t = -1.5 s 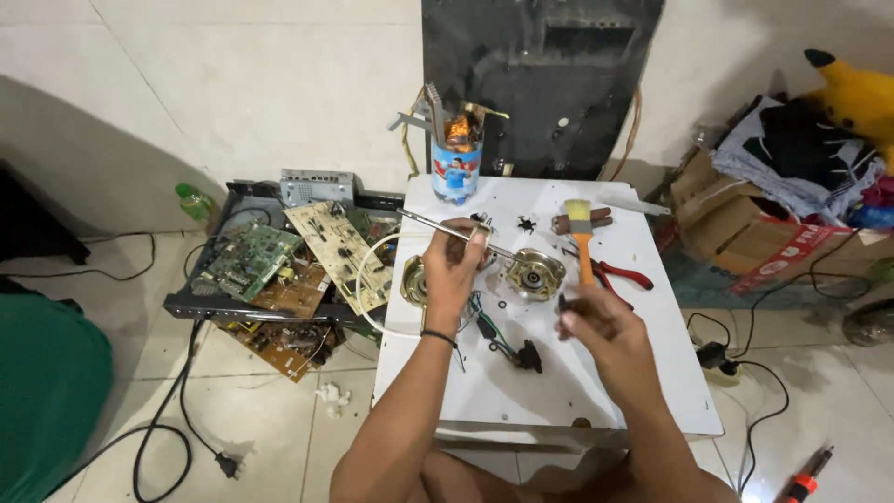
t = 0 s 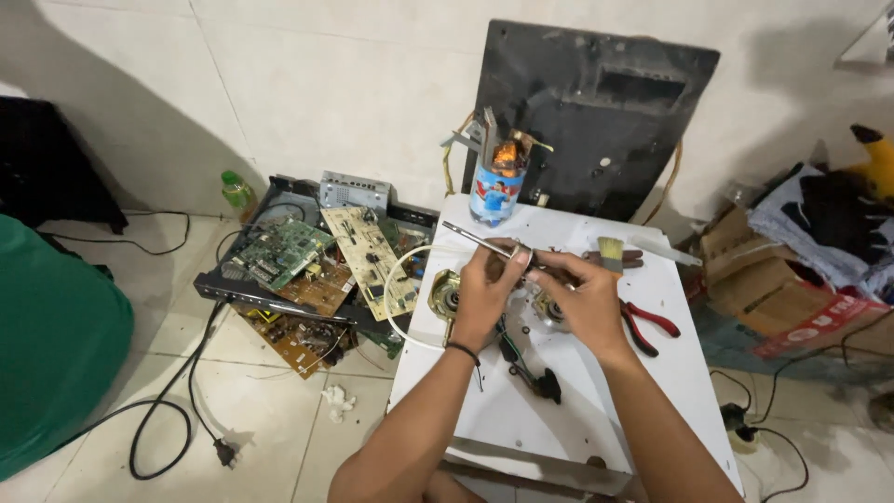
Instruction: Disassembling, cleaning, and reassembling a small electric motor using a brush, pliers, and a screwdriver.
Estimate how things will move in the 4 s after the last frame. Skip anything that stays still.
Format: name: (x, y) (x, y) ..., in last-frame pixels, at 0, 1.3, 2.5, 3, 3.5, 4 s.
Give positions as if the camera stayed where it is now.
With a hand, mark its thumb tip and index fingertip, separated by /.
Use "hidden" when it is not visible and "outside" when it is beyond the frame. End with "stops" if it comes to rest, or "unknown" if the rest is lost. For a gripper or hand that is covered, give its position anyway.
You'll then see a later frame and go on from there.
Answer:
metal motor rotor with long shaft: (514, 257) (501, 249) (518, 256) (518, 257) (519, 259) (532, 263)
left hand: (522, 255)/(516, 249) (504, 240)/(500, 241) (527, 256)/(518, 243) (525, 257)/(515, 242) (531, 260)/(519, 243) (544, 269)/(530, 249)
right hand: (530, 277)/(537, 256) (535, 311)/(530, 302) (550, 280)/(565, 259) (549, 281)/(556, 267) stops

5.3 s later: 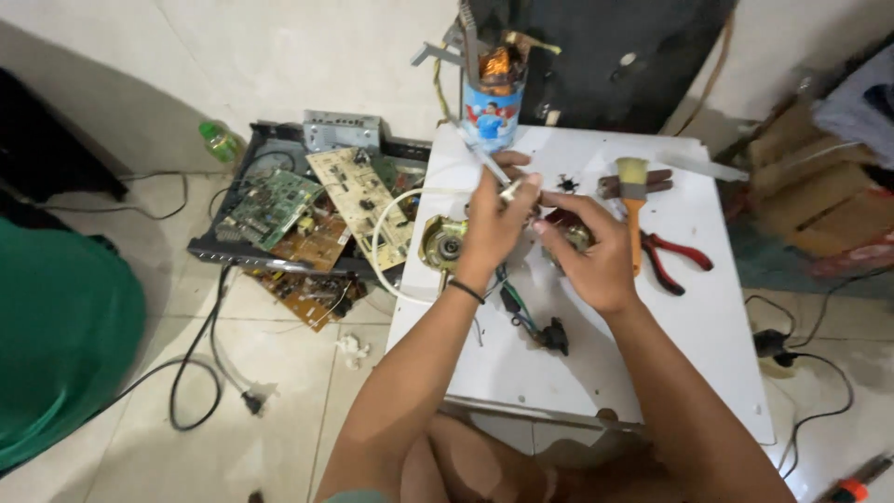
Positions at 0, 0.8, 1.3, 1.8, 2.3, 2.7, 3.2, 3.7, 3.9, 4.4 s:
metal motor rotor with long shaft: (515, 193) (484, 180) (489, 178) (485, 178) (491, 180) (491, 186) (514, 185) (520, 197) (524, 200) (526, 201)
black star-shaped plastic spacer: (568, 183) (568, 183) (568, 183) (568, 183) (566, 181) (567, 203) (581, 178) (608, 152) (613, 151) (585, 169)
brass-colored motor end cap: (566, 240) (574, 239) (580, 250) (588, 266) stops
left hand: (529, 179)/(521, 161) (508, 157)/(488, 150) (515, 167)/(498, 156) (511, 163)/(492, 151) (519, 167)/(494, 154) (519, 166)/(497, 154) (535, 175)/(528, 158) (538, 198)/(533, 180) (541, 205)/(538, 186) (547, 210)/(540, 182)
right hand: (537, 224)/(543, 199) (564, 218)/(557, 211) (573, 218)/(556, 226) (617, 193)/(602, 189) (576, 195)/(564, 184) (567, 212)/(559, 194) (594, 172)/(583, 161) (615, 160)/(613, 136) (631, 154)/(616, 134) (592, 181)/(589, 157)

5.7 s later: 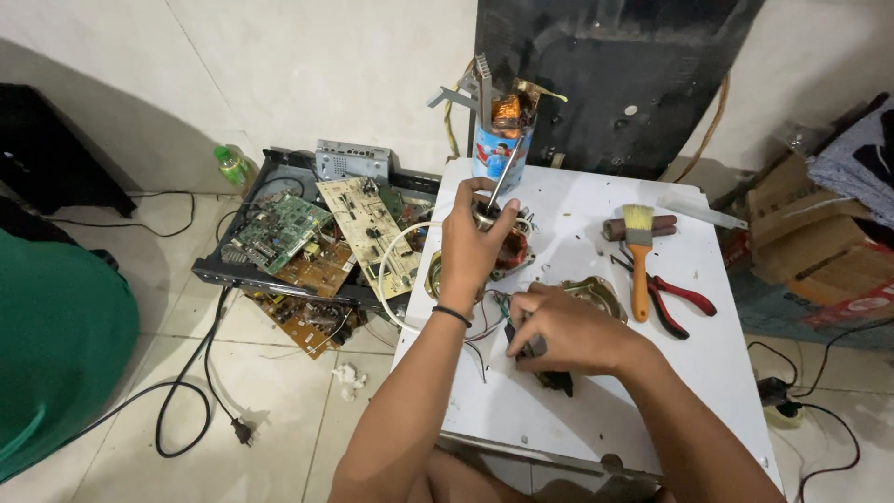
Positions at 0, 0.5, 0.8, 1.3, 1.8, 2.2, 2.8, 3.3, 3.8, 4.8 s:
metal motor rotor with long shaft: (486, 214) (495, 218) (517, 235) (522, 244) (521, 250) (523, 251) (527, 249) (541, 247) (540, 246) (535, 242)
black star-shaped plastic spacer: (489, 211) (498, 215) (520, 234) (525, 242) (524, 249) (526, 249) (529, 248) (544, 245) (541, 246) (537, 241)
small dark washer: (511, 352) (522, 306) (605, 211) (594, 223) (584, 237) (584, 237) hidden hidden hidden hidden
left hand: (517, 203)/(492, 188) (524, 213)/(504, 200) (535, 242)/(525, 225) (536, 256)/(530, 234) (533, 262)/(534, 230) (535, 262)/(537, 235) (543, 261)/(543, 232) (552, 263)/(551, 229) (547, 269)/(551, 238) (537, 260)/(546, 229)
right hand: (520, 365)/(514, 363) (530, 323)/(520, 305) (605, 224)/(610, 207) (597, 232)/(597, 214) (592, 246)/(589, 228) (594, 245)/(586, 240) (592, 241)/(592, 217) (611, 222)/(609, 206) (608, 230)/(605, 214) (606, 232)/(605, 220)

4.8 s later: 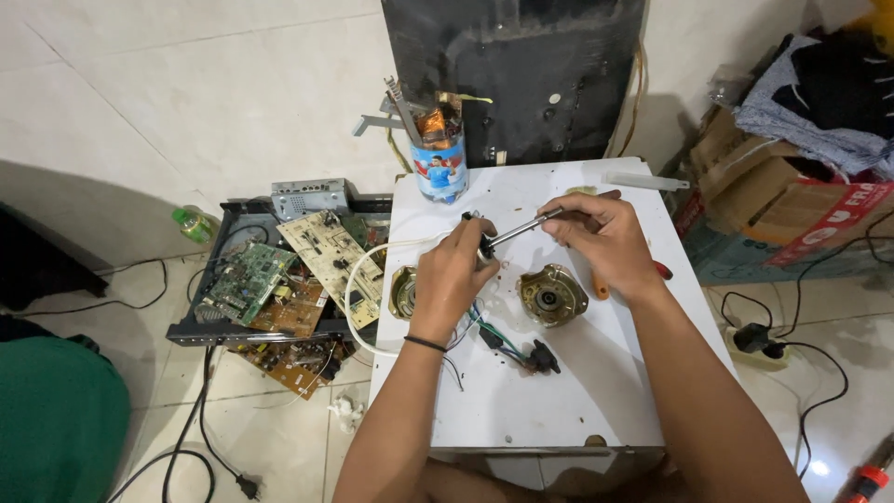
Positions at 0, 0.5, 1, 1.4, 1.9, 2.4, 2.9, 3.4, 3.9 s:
metal motor rotor with long shaft: (483, 247) (486, 249) (481, 249) (480, 251) (476, 252) (479, 259) (487, 267) (492, 257) (451, 244)
black star-shaped plastic spacer: (486, 246) (489, 248) (484, 248) (484, 250) (483, 254) (482, 259) (491, 265) (494, 256) hidden
left hand: (491, 264)/(491, 234) (497, 270)/(495, 237) (490, 267)/(488, 237) (485, 268)/(485, 238) (482, 261)/(481, 241) (499, 274)/(499, 241) (510, 282)/(511, 256) (504, 275)/(500, 255) (436, 216)/(462, 230)
right hand: (547, 226)/(544, 214) (545, 228)/(545, 215) (547, 226)/(545, 208) (547, 233)/(544, 217) (541, 239)/(536, 228) (538, 248)/(537, 228) (539, 247)/(540, 231) (557, 218)/(548, 211) (539, 230)/(525, 227)

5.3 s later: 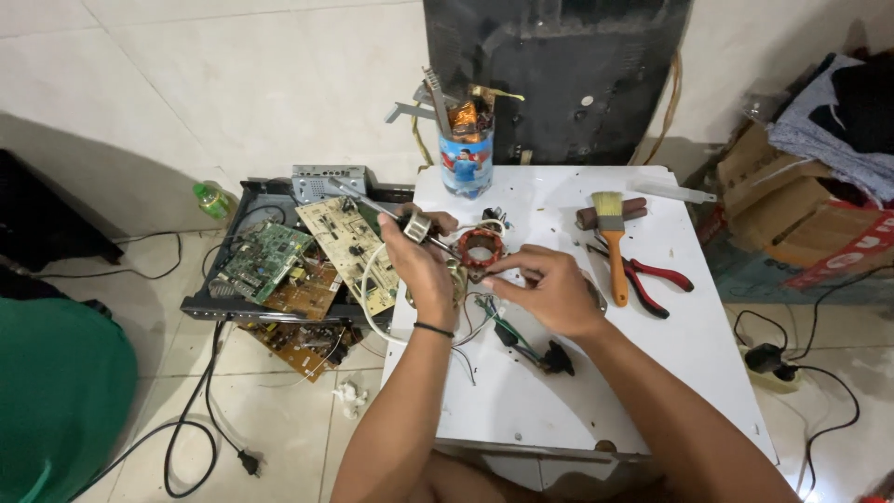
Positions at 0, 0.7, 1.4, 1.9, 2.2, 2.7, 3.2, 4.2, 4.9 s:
metal motor rotor with long shaft: (418, 228) (468, 233) (468, 244) (463, 245) (466, 240) (469, 239) (478, 249) (496, 262) (498, 260)
black star-shaped plastic spacer: hidden hidden hidden (468, 245) (470, 240) (473, 239) (484, 248) hidden (503, 259)
small thin metal washer: (483, 277) (546, 221) (532, 242) (527, 248) (534, 240) (537, 236) (522, 249) (509, 263) hidden
left hand: (369, 220)/(413, 211) (474, 239)/(472, 229) (478, 253)/(478, 238) (476, 250)/(471, 235) (481, 244)/(476, 225) (481, 243)/(478, 223) (489, 241)/(490, 227) (503, 257)/(510, 234) (500, 254)/(509, 231)
right hand: (491, 286)/(489, 270) (550, 228)/(551, 216) (536, 249)/(535, 235) (529, 251)/(525, 237) (536, 250)/(535, 230) (540, 244)/(539, 228) (527, 252)/(524, 237) (515, 264)/(512, 258) (515, 261)/(515, 259)

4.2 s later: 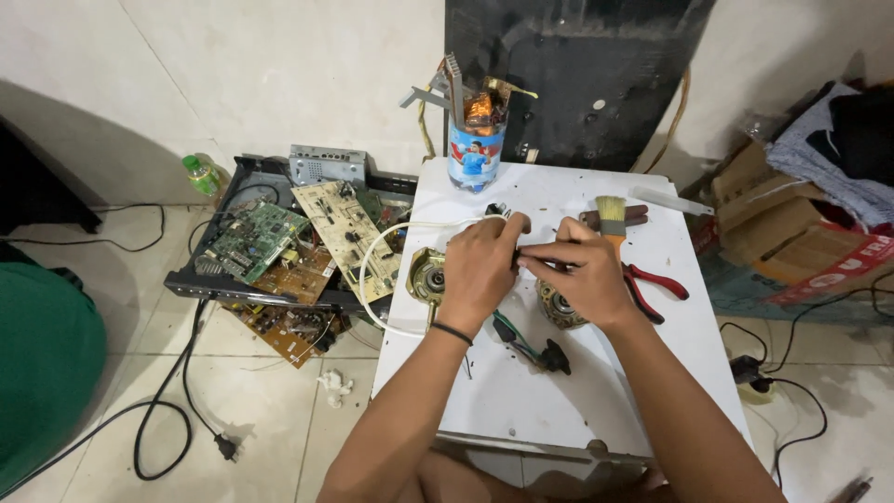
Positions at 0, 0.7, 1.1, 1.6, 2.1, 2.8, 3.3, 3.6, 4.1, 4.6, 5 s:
metal motor rotor with long shaft: (506, 254) (508, 252) (504, 244) (475, 201) (464, 202) (476, 206) (499, 214) (504, 213) (519, 217) (515, 216) (513, 222)
black star-shaped plastic spacer: hidden (513, 252) (510, 244) (474, 195) hidden hidden hidden hidden (508, 212) (505, 209) hidden
left hand: (512, 250)/(523, 227) (509, 246)/(522, 224) (516, 254)/(515, 223) (504, 201)/(487, 180) (467, 194)/(462, 182) (489, 202)/(474, 186) (495, 208)/(498, 196) (507, 217)/(504, 194) (528, 228)/(520, 196) (520, 226)/(513, 195) (505, 211)/(513, 188)
right hand: (525, 257)/(523, 251) (526, 254)/(525, 252) (604, 222)/(592, 203) (545, 228)/(538, 221) (527, 247)/(517, 229) (524, 244)/(523, 225) (531, 234)/(532, 220) (538, 234)/(536, 220) (534, 237)/(538, 221) (537, 237)/(535, 221) (548, 232)/(538, 228)

